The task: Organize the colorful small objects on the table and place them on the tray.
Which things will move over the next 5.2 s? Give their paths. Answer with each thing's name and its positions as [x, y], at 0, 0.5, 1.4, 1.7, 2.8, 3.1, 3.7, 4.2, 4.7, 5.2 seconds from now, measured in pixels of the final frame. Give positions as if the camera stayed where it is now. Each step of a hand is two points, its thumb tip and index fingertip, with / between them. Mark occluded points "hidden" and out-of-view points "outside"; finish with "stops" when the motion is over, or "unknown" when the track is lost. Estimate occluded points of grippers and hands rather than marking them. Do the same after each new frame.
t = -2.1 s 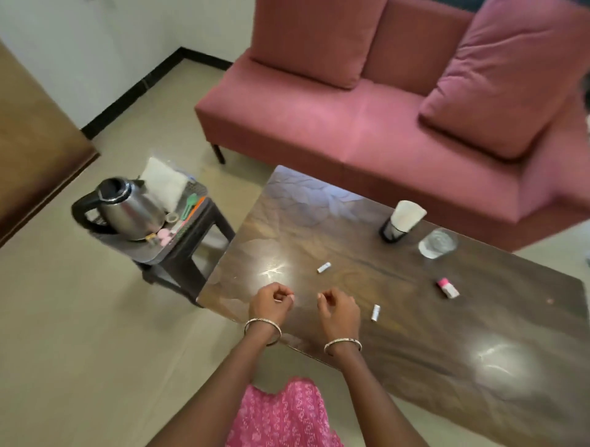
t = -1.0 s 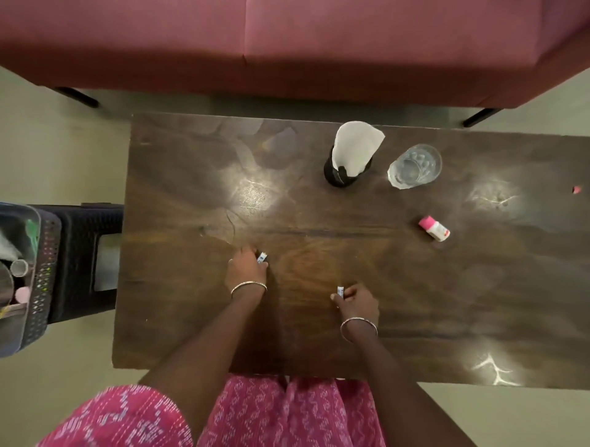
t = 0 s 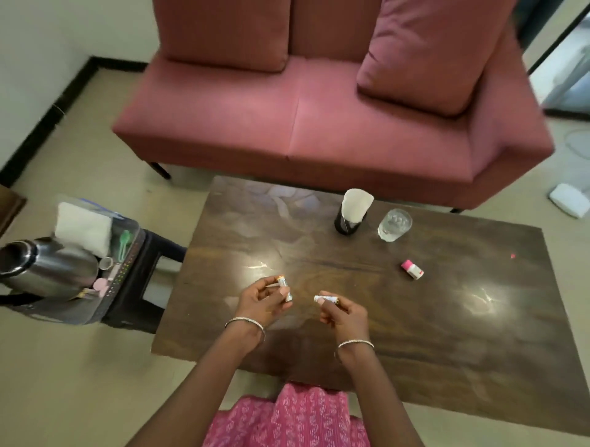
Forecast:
small white battery: [285, 288] [188, 353] outside outside [73, 302] [78, 301] stops
small white battery: [326, 299] [250, 348] outside outside [88, 293] stops
left hand: [287, 290]/[284, 279] [191, 363]/[186, 337] outside outside [72, 303]/[72, 301] [78, 301]/[77, 299] [82, 301]/[81, 299] [82, 301]/[81, 300] [81, 302]/[79, 301] [60, 320]/[58, 313]
right hand: [317, 302]/[318, 295] [243, 347]/[236, 346] outside outside [88, 293]/[91, 289] [87, 294]/[93, 289] [92, 293]/[95, 288] [91, 293]/[95, 289] [92, 294]/[96, 285] [80, 300]/[86, 299]

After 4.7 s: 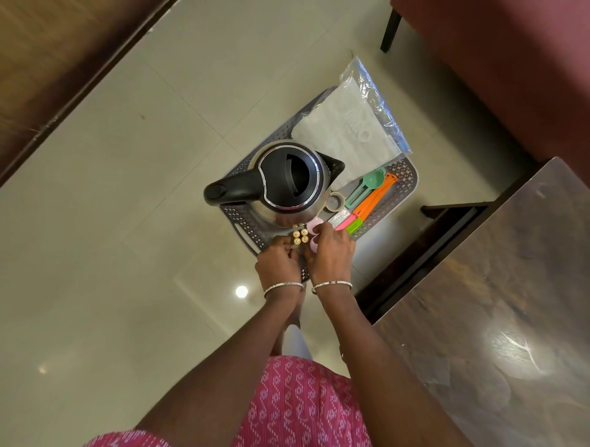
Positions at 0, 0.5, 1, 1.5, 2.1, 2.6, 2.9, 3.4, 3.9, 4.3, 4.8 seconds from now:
left hand: [294, 247]/[290, 241] [289, 288]/[291, 278] [346, 429]/[353, 429] outside outside outside outside outside outside outside outside
right hand: [310, 242]/[317, 231] [329, 286]/[332, 284] outside outside outside outside outside outside outside outside outside

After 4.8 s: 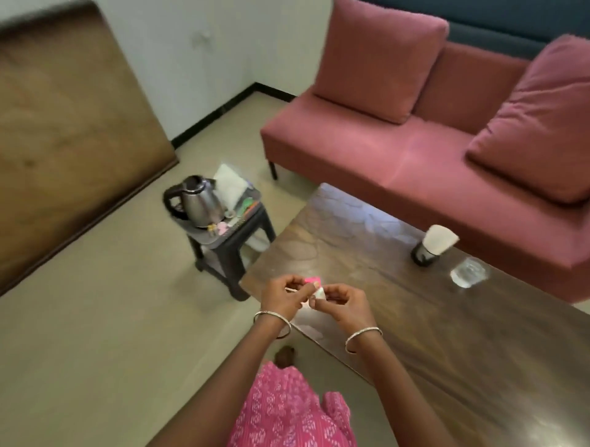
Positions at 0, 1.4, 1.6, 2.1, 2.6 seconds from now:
small white bottle with pink cap: [315, 288] [207, 224] [206, 229] [212, 235] [211, 235]
left hand: [318, 285]/[310, 288] [179, 229]/[180, 227] [183, 230]/[185, 227] [189, 230]/[191, 227] [189, 232]/[192, 230]
right hand: [309, 306]/[316, 298] [204, 224]/[209, 221] [206, 229]/[208, 225] [211, 236]/[216, 229] [208, 237]/[217, 229]

